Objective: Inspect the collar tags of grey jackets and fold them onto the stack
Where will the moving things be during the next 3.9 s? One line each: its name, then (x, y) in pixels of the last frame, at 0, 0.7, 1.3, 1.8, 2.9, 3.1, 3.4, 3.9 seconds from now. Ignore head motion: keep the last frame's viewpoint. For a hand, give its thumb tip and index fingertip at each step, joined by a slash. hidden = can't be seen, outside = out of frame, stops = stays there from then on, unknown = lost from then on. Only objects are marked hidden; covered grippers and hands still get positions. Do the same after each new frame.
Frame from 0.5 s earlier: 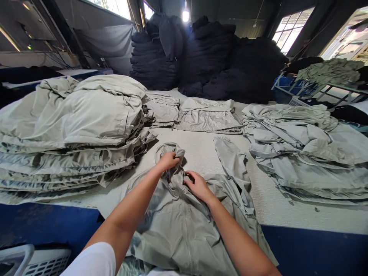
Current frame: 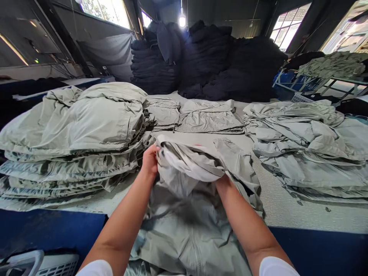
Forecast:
grey hooded jacket: (189, 211) (192, 210) (193, 200) (191, 187) (189, 186) (189, 184) (190, 187) (191, 193)
left hand: (160, 145)/(161, 144) (183, 179)/(185, 168) (182, 160)/(183, 156) (185, 156)/(188, 154) (180, 150)/(180, 153) (178, 148)/(178, 151) (177, 146)/(172, 154) (183, 167)/(181, 161)
right hand: (204, 148)/(199, 147) (196, 160)/(194, 155) (191, 155)/(189, 152) (189, 155)/(188, 157) (186, 172)/(189, 173) (186, 173)/(188, 176) (186, 163)/(185, 166) (194, 159)/(194, 160)

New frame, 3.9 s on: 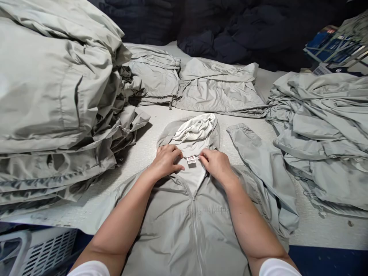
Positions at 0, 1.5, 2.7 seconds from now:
grey hooded jacket: (194, 209) (193, 208) (191, 223)
left hand: (183, 168)/(181, 158) (181, 149)/(181, 150) (198, 206)/(190, 167)
right hand: (199, 157)/(199, 157) (198, 150)/(194, 146) (190, 183)/(190, 180)

